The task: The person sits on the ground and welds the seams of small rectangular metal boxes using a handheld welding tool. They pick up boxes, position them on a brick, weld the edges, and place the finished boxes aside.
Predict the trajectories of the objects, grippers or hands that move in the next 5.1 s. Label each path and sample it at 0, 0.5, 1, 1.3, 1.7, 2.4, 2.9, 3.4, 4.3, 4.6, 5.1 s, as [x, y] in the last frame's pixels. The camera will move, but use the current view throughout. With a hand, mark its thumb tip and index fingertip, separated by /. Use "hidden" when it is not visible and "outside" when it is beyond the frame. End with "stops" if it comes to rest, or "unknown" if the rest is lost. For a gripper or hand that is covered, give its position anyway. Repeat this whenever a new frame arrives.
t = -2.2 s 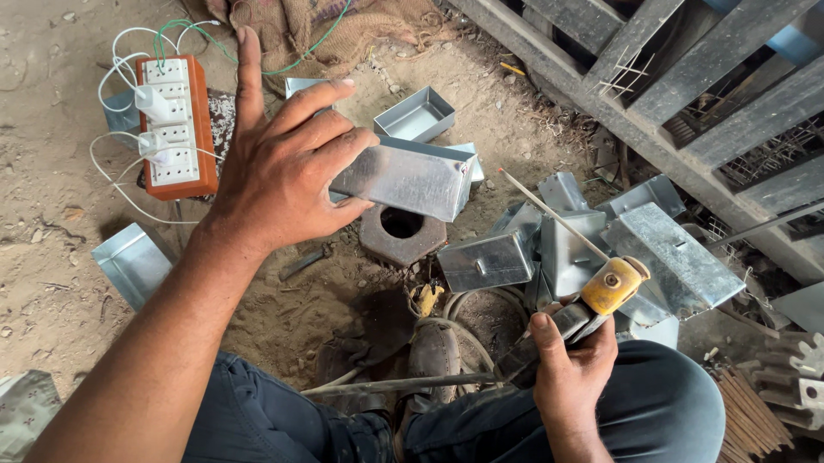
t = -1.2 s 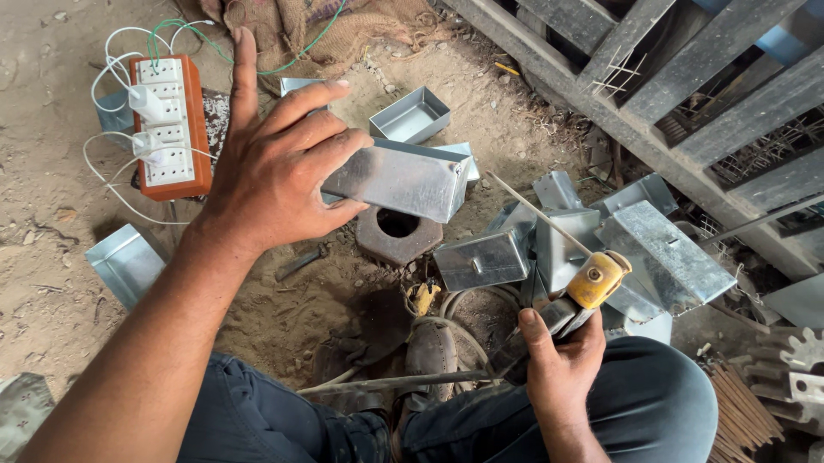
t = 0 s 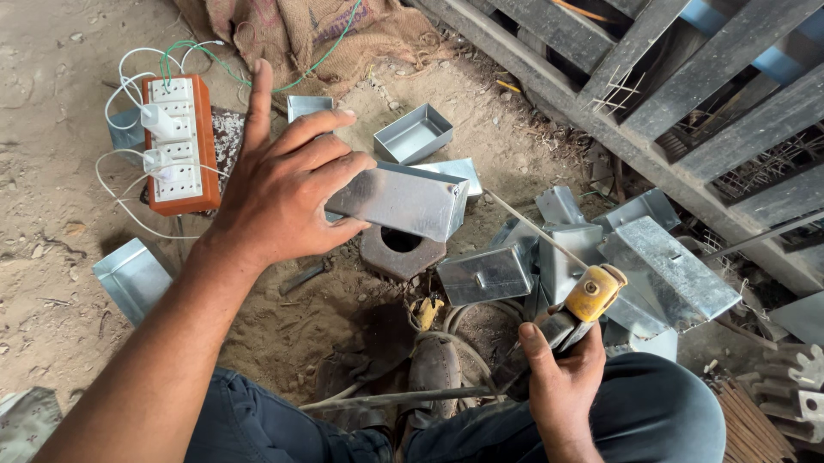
galvanized metal box with welded seams: [393, 199] [391, 231] [389, 225] stops
yellow and black welding electrode holder: [570, 319] [547, 321] [528, 326] [527, 323] [528, 326] [524, 324] [526, 325] [521, 322] [530, 332] stops
left hand: [362, 218]/[363, 169] [361, 242]/[376, 211] [369, 241]/[378, 200] [369, 244]/[375, 201] [370, 247]/[372, 202] [368, 232]/[369, 212] [369, 243]/[371, 203] [371, 241]/[370, 207] [369, 239]/[368, 193] stops
right hand: [528, 327]/[552, 315] [504, 336]/[533, 315] [490, 342]/[518, 315] [485, 338]/[516, 313] [486, 341]/[517, 314] [487, 337]/[516, 314] [486, 337]/[516, 313] [483, 337]/[513, 320] [494, 350]/[522, 327] stops

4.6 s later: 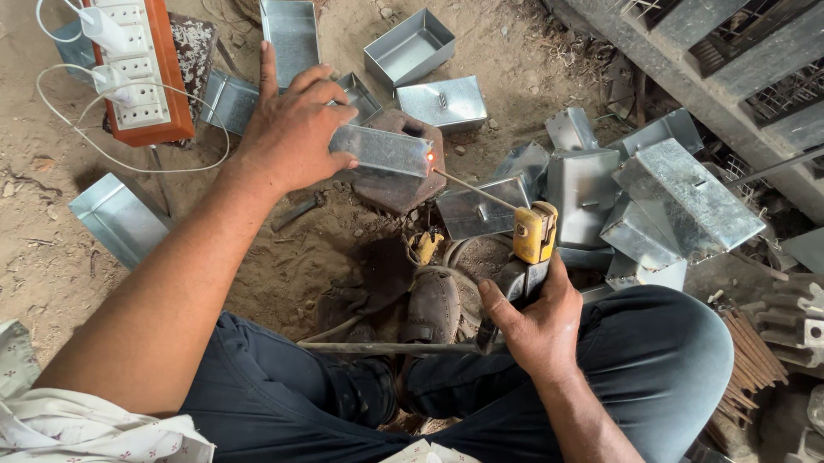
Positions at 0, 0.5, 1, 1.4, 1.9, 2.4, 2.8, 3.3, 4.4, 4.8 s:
galvanized metal box with welded seams: [377, 150] [378, 150] [379, 149] [378, 149] [382, 148] [386, 147] [383, 124] [379, 124] [374, 141] [368, 140]
yellow and black welding electrode holder: [525, 265] [522, 264] [519, 261] [538, 256] [577, 255] [598, 259] [597, 260] [591, 264] [608, 251] [593, 262]
left hand: [352, 167]/[349, 114] [352, 169]/[350, 118] [351, 163]/[347, 115] [347, 154]/[349, 122] [358, 182]/[382, 107] [360, 162]/[374, 117] [381, 153]/[373, 87] [376, 153]/[370, 85] [365, 145]/[367, 128] [351, 113]/[353, 108]
right hand: [486, 284]/[519, 254] [483, 284]/[515, 257] [481, 284]/[512, 268] [502, 272]/[523, 257] [530, 262]/[540, 256] [549, 256]/[557, 253] [559, 255]/[567, 249] [555, 253]/[566, 248] [548, 261]/[562, 249] [533, 265]/[550, 253]

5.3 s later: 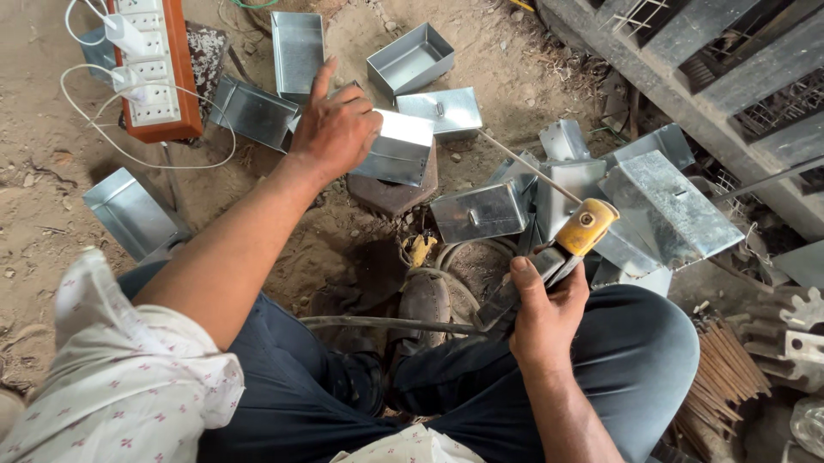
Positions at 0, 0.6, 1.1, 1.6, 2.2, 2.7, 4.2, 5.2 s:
yellow and black welding electrode holder: [558, 258] [547, 257] [553, 257] [369, 250] [336, 267] [341, 272] stops
flat steel chisel: [302, 212] [302, 212] [302, 212] [302, 212] [302, 212] hidden hidden [403, 223]
left hand: [373, 126]/[369, 132] [378, 179]/[392, 128] [365, 130]/[367, 87] [301, 100]/[286, 72] [297, 101]/[286, 81] [292, 105]/[282, 82] [313, 112]/[305, 92] [420, 132]/[404, 127]
right hand: [520, 263]/[538, 252] [505, 264]/[525, 245] [529, 265]/[534, 246] [355, 258]/[363, 249] [331, 269]/[348, 263] [332, 219]/[320, 208] [312, 238]/[315, 239] [394, 240]/[389, 246]

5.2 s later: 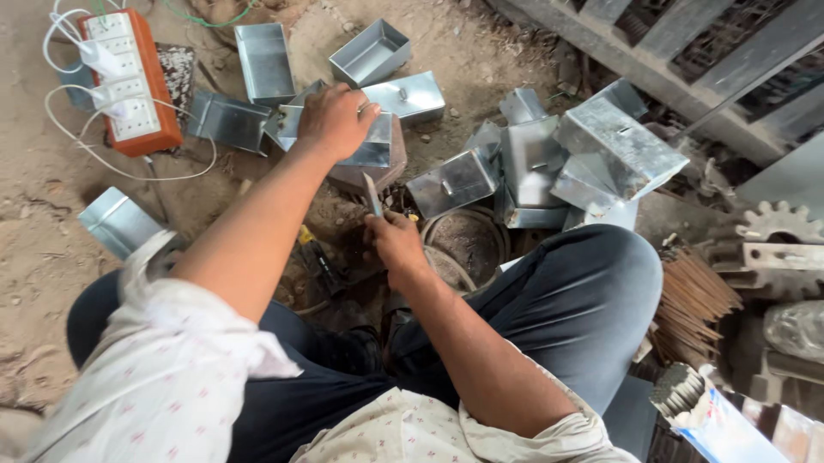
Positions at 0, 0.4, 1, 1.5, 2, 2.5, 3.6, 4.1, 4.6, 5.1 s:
galvanized metal box with welded seams: [335, 135] [344, 138] [341, 140] [342, 135] [339, 131] [335, 135] [354, 140] [335, 145] [332, 138] [337, 150]
flat steel chisel: [373, 199] [386, 175] [347, 210] [392, 168] [369, 180] [384, 187] [393, 176] [423, 131] [409, 147] [359, 244]
left hand: [377, 111]/[364, 110] [387, 96]/[370, 111] [375, 105]/[363, 123] [396, 95]/[385, 102] [394, 96]/[384, 100] [391, 97]/[385, 100] [392, 130]/[372, 103] [340, 138]/[356, 111] [341, 133]/[352, 110] [322, 137]/[311, 82]
right hand: [368, 218]/[365, 225] [384, 191]/[373, 198] [344, 224]/[347, 229] [381, 179]/[379, 193] [364, 191]/[362, 201] [380, 183]/[374, 194] [391, 189]/[384, 205] [421, 160]/[426, 153] [408, 167]/[416, 169] [364, 257]/[355, 271]

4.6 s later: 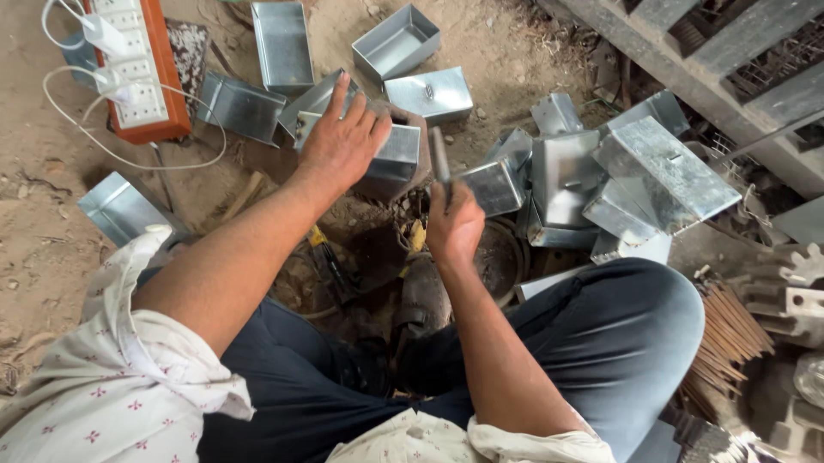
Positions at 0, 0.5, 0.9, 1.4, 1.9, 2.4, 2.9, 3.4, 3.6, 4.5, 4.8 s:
galvanized metal box with welded seams: [360, 145] [367, 161] [367, 161] [367, 161] [367, 161] [367, 161] [376, 157] stops
yellow and black welding electrode holder: [328, 264] [328, 264] [328, 264] [341, 271] [330, 237] [518, 220] [574, 236] [537, 257] [531, 255] stops
flat steel chisel: [440, 161] [376, 252] [305, 240] [291, 231] [277, 222] stops
left hand: [370, 141]/[383, 117] [354, 148]/[347, 88] [302, 131]/[288, 91] [301, 122]/[286, 87] [258, 97]/[252, 74] [160, 49]/[151, 71] [396, 172]/[397, 158] [378, 205]/[392, 170] [374, 207]/[396, 172] [377, 211]/[383, 196] [375, 204]/[395, 173]
right hand: [440, 184]/[448, 185] [381, 268]/[371, 281] [289, 254]/[294, 267] [329, 286]/[356, 276] [324, 257]/[333, 263] [497, 256]/[498, 216] [529, 246]/[565, 217] [496, 268]/[532, 234] [494, 270]/[527, 241] [492, 266]/[522, 236] [493, 261]/[522, 232]

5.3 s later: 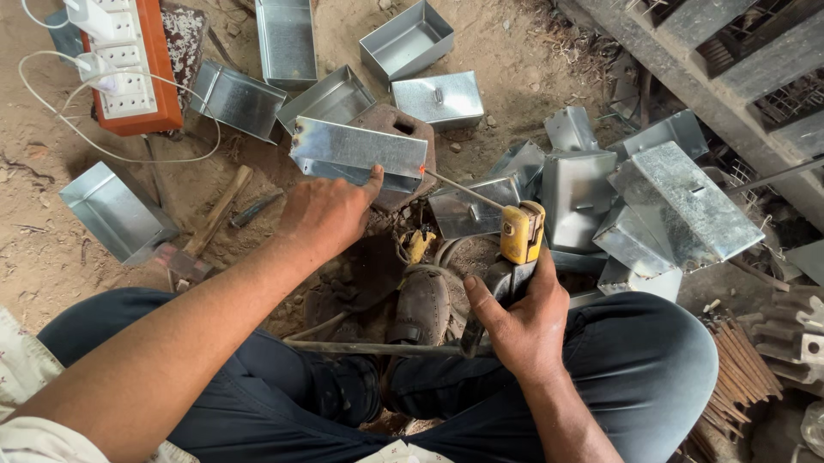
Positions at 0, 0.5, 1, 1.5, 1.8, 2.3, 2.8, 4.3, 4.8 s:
yellow and black welding electrode holder: [511, 270] [510, 267] [526, 264] [521, 265] [522, 266] [525, 259] [528, 256] [518, 259] [519, 259]
left hand: [359, 202]/[380, 168] [346, 208]/[348, 210] [371, 186]/[370, 177] [362, 179]/[345, 176] [357, 182]/[342, 176] [352, 176]/[337, 170] [356, 172]/[343, 162] [353, 163]/[342, 157] [359, 169]/[347, 154]
right hand: [471, 280]/[507, 245] [474, 281]/[506, 257] [482, 273]/[519, 249] [481, 277]/[512, 245] [482, 279]/[511, 246] [490, 274]/[517, 247] [491, 270]/[518, 244] [481, 273]/[511, 249] [481, 273]/[512, 244]

